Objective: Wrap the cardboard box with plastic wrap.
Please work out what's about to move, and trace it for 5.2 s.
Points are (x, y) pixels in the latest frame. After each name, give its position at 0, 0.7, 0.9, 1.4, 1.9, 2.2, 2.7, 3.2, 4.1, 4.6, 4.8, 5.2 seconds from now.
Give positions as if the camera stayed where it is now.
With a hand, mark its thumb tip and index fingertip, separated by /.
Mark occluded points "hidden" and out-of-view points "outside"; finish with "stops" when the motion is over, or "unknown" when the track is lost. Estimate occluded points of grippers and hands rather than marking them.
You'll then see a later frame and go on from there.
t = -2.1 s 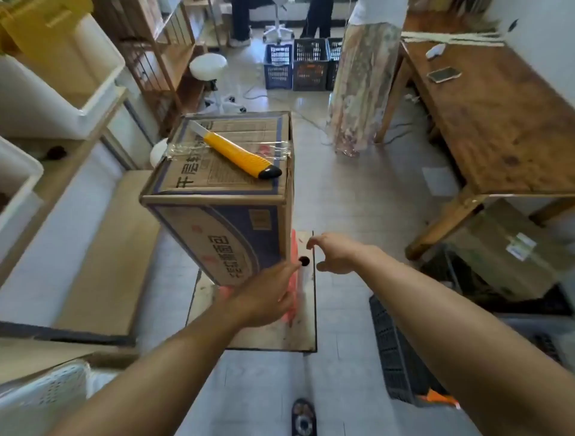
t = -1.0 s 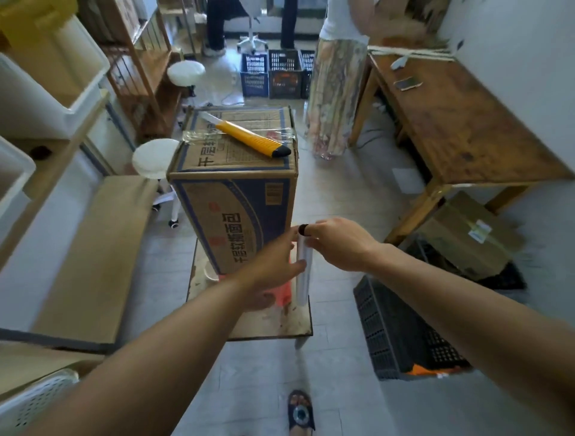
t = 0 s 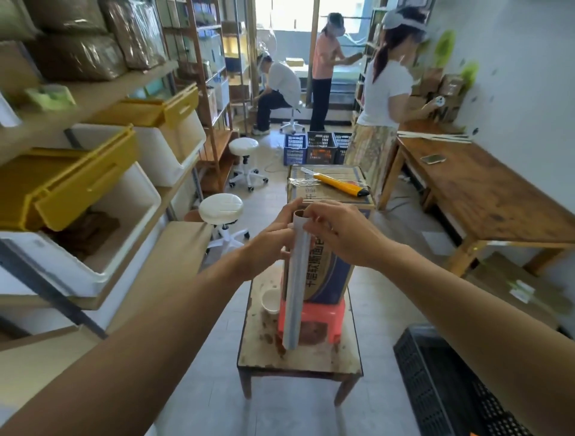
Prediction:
roll of clear plastic wrap: (296, 280) (333, 239) (338, 241) (340, 229) (342, 230) (351, 229) (356, 225) (341, 224) (340, 213) (339, 214) (343, 213) (337, 223)
left hand: (300, 236)/(312, 199) (318, 206)/(317, 210) (319, 198)/(320, 202) (329, 220)/(324, 210) (324, 255)/(317, 248) (327, 257)/(321, 247) (314, 250)/(318, 256) (301, 242)/(302, 254) (295, 272)/(298, 276) (296, 275)/(297, 279) (313, 261)/(312, 248) (323, 209)/(327, 210)
right hand: (307, 221)/(303, 221) (334, 188)/(343, 189) (330, 210)/(336, 182) (326, 200)/(334, 191) (332, 196)/(334, 176) (345, 194)/(342, 174) (359, 184)/(361, 160) (354, 179)/(357, 154) (354, 161)/(358, 143) (350, 168)/(357, 147) (340, 171)/(345, 152) (331, 207)/(333, 175)

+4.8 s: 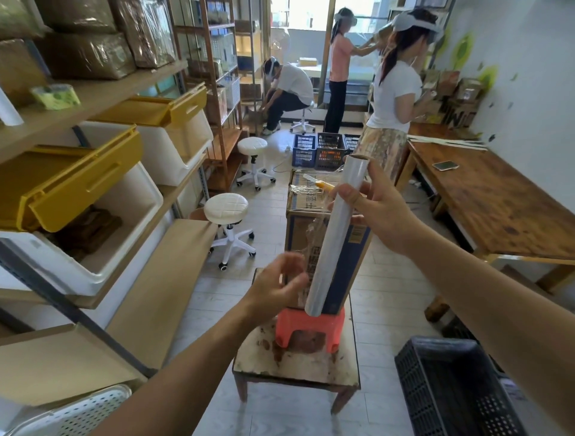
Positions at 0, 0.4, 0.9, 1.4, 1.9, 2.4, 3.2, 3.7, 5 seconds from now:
roll of clear plastic wrap: (335, 236) (328, 247) (307, 244) (286, 230) (284, 238) (298, 240) (278, 237) (278, 232) (302, 248)
left hand: (308, 278)/(307, 263) (321, 224)/(324, 224) (279, 205)/(284, 216) (257, 189)/(257, 197) (256, 195)/(254, 200) (253, 193)/(252, 197) (266, 194)/(268, 198) (288, 184)/(286, 193) (299, 182)/(301, 198)
right hand: (339, 186)/(345, 165) (328, 223)/(332, 187) (308, 211)/(316, 196) (273, 216)/(292, 197) (274, 223)/(291, 211) (279, 228)/(295, 228) (268, 239)/(280, 226) (267, 230)/(287, 226) (289, 245)/(302, 238)

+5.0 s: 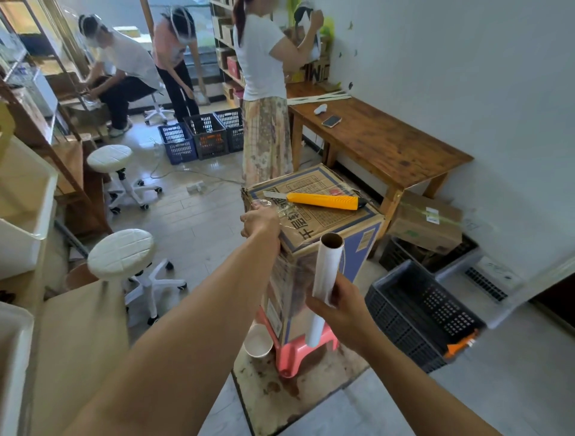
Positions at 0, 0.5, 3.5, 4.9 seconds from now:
roll of clear plastic wrap: (322, 291) (358, 286) (335, 170) (287, 163)
left hand: (256, 203)/(258, 219) (256, 199)/(264, 219) (214, 246)/(203, 264) (255, 201)/(248, 211)
right hand: (304, 297)/(312, 278) (341, 295)/(343, 281) (341, 179)/(334, 177) (293, 166)/(287, 168)

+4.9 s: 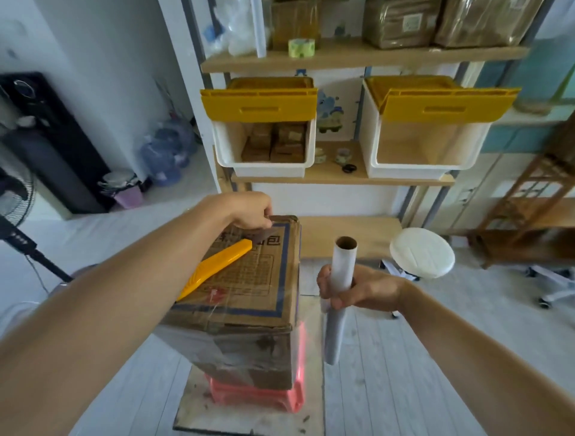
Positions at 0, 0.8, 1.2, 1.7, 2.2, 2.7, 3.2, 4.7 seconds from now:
roll of clear plastic wrap: (338, 301) (348, 259) (337, 241) (319, 214) (284, 211) (268, 211) (248, 213) (230, 197)
left hand: (270, 223)/(269, 222) (269, 212)/(272, 218) (267, 211)/(274, 218) (266, 196)/(278, 214) (277, 188)/(264, 201) (252, 181)/(233, 176) (249, 186)/(226, 184) (211, 186)/(207, 191)
right hand: (331, 309)/(324, 293) (347, 257)/(331, 251) (328, 237)/(320, 235) (311, 215)/(307, 218) (285, 214)/(272, 215) (268, 211)/(256, 219) (252, 222)/(230, 227) (223, 202)/(207, 207)

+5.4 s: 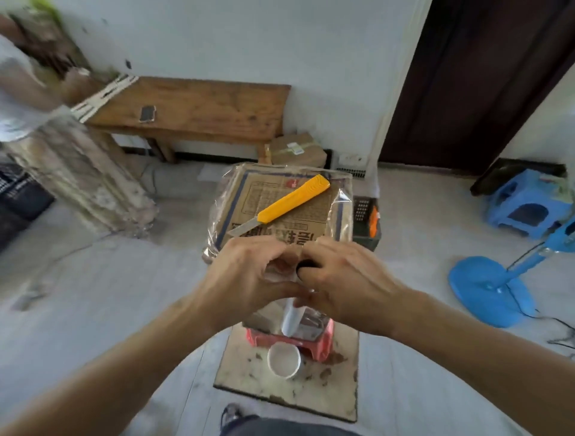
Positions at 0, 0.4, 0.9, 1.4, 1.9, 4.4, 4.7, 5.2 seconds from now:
roll of clear plastic wrap: (297, 297) (300, 297) (313, 304) (289, 297) (297, 310) (367, 341) stops
left hand: (314, 289)/(302, 266) (300, 281)/(294, 262) (226, 336)/(226, 330) (290, 331)/(292, 330) (297, 352)/(307, 348) (335, 281)/(314, 275) (344, 277)/(311, 282) (383, 323)/(343, 312)
right hand: (296, 301)/(307, 282) (298, 295)/(310, 278) (307, 302)/(309, 283) (307, 304)/(316, 282) (337, 304)/(307, 289) (358, 295)/(358, 295) (358, 295)/(360, 290) (359, 289)/(366, 287)

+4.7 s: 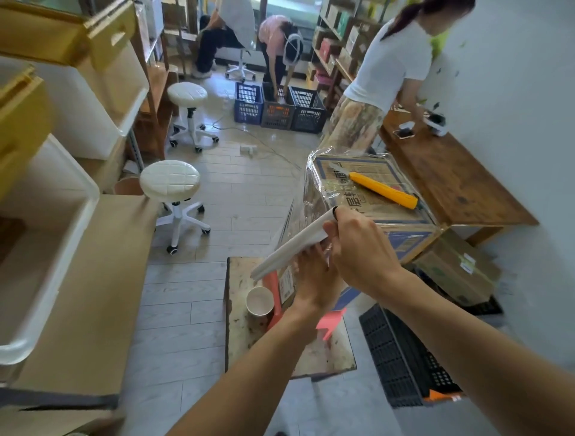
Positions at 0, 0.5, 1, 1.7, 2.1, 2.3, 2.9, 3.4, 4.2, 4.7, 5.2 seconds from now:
roll of clear plastic wrap: (294, 244) (294, 238) (301, 242) (304, 248) (314, 246) (306, 251) (319, 258) (322, 260) (318, 261) (312, 260) (300, 272)
left hand: (339, 250)/(324, 232) (314, 269)/(310, 242) (331, 163)/(332, 165) (330, 207)/(331, 200) (330, 192)/(331, 189) (337, 184)/(335, 188) (333, 186)/(334, 189) (329, 190)/(335, 192) (282, 282)/(292, 284) (285, 297)/(294, 299) (278, 305)/(285, 303)
right hand: (325, 219)/(330, 226) (330, 215)/(334, 227) (331, 215)/(338, 226) (330, 218)/(337, 224) (334, 216)/(345, 230) (320, 226)/(333, 239) (347, 223)/(360, 245) (345, 228)/(359, 245) (341, 232)/(358, 246) (343, 245)/(338, 238) (323, 258)/(323, 249)

